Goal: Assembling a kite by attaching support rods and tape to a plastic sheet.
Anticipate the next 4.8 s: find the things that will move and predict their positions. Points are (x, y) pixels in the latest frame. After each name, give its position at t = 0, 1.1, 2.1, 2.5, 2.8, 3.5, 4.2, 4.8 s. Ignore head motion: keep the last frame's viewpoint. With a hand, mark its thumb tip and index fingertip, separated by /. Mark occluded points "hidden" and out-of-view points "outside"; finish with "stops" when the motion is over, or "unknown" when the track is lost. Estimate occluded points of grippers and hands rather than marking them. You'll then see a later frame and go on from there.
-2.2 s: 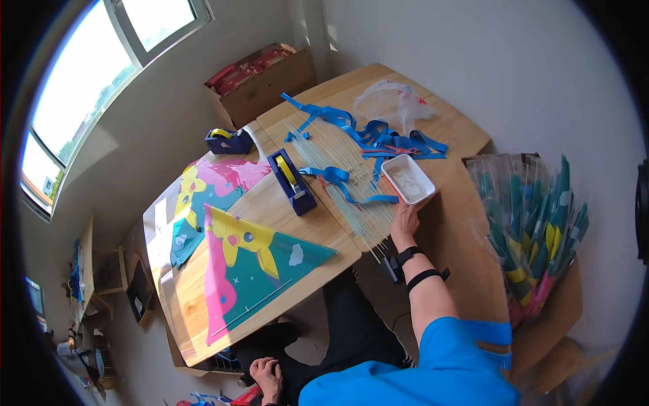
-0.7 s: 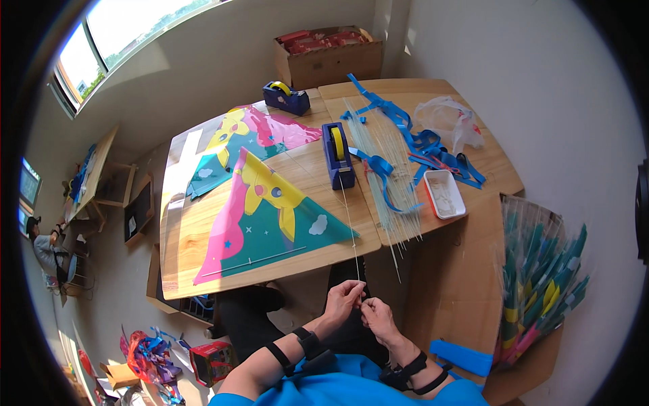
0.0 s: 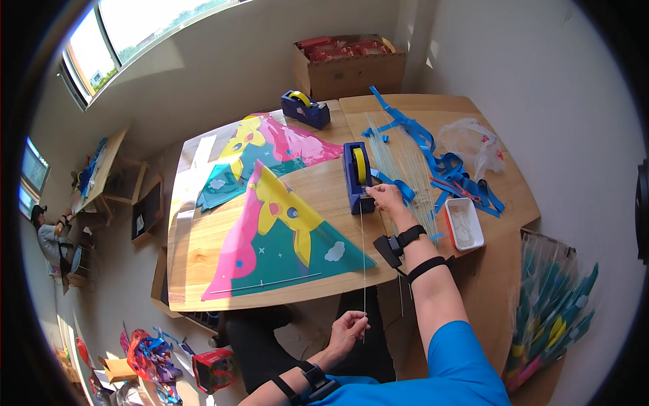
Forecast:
thin white support rod: (364, 267) (375, 265) (378, 273) (335, 217) (328, 163) (330, 152) stops
strip of clear tape: (363, 187) (370, 182) (395, 299) (391, 288) (384, 284) (382, 289) (297, 322) (296, 334)
left hand: (366, 318)/(367, 316) (377, 315)/(379, 315) (385, 313)/(385, 314) (346, 259)/(346, 261) (363, 207)/(355, 207) (372, 202)/(371, 205) (218, 300)/(217, 297) (215, 327)/(217, 322)
right hand: (369, 189)/(371, 193) (372, 183)/(373, 189) (403, 346)/(405, 344) (405, 350)/(404, 349) (395, 355)/(394, 353) (392, 356)/(393, 354) (386, 333)/(387, 330) (395, 332)/(396, 330)

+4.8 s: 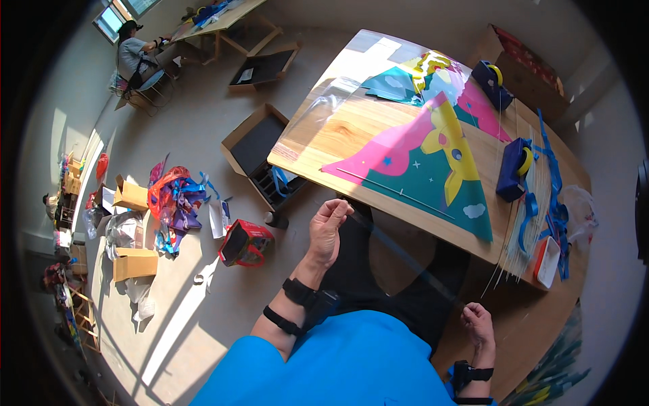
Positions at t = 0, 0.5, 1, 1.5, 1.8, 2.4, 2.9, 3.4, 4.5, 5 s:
strip of clear tape: (408, 259) (400, 221) (392, 217) (393, 212) (395, 213) (406, 259) (393, 251) (387, 235) (389, 198) (389, 198)
left hand: (341, 206)/(343, 202) (315, 181)/(315, 180) (310, 181)/(308, 181) (306, 177)/(298, 165) (323, 182)/(307, 166) (328, 235)/(327, 229) (313, 222)/(313, 224) (305, 208)/(306, 210) (303, 161)/(302, 163) (303, 163)/(302, 164)
right hand: (466, 308)/(467, 306) (477, 259)/(478, 257) (470, 254)/(471, 253) (471, 238)/(474, 235) (482, 248)/(484, 244) (485, 281)/(488, 278) (475, 270)/(475, 269) (469, 257)/(469, 257) (460, 213)/(459, 215) (459, 213)/(459, 214)

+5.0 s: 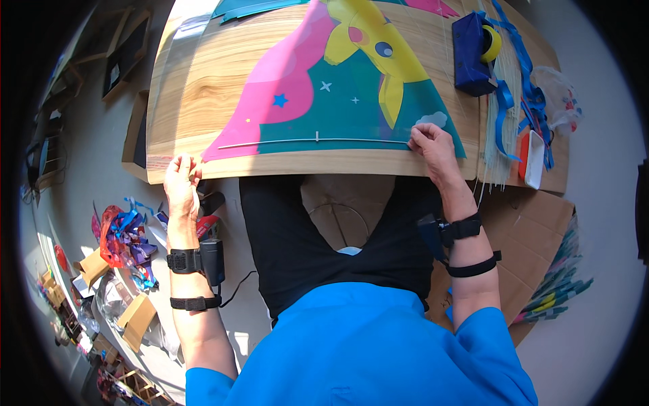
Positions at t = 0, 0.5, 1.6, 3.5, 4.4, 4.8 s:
strip of clear tape: (306, 145) (311, 141) (327, 145) (325, 146) (322, 146) (317, 144)
left hand: (185, 156)/(187, 155) (197, 146)/(199, 145) (213, 139)/(214, 142) (212, 146)/(212, 151) (212, 151)/(211, 154) (204, 145)/(203, 144)
right hand: (412, 129)/(411, 129) (430, 136)/(428, 136) unknown

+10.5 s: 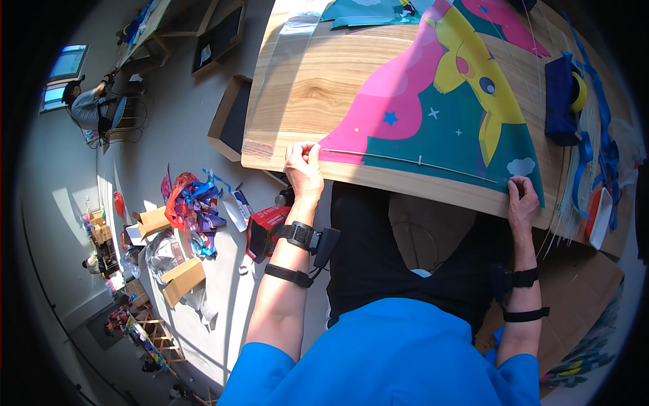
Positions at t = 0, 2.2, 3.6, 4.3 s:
left hand: (318, 146)/(314, 147) (311, 146)/(292, 141) (311, 146)/(291, 141) (339, 158)/(328, 142)

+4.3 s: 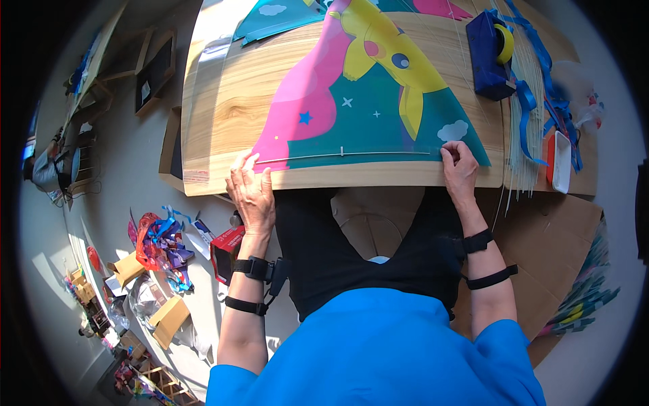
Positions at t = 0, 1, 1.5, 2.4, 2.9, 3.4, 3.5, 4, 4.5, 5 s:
left hand: (266, 168)/(254, 156) (281, 189)/(244, 164) unknown

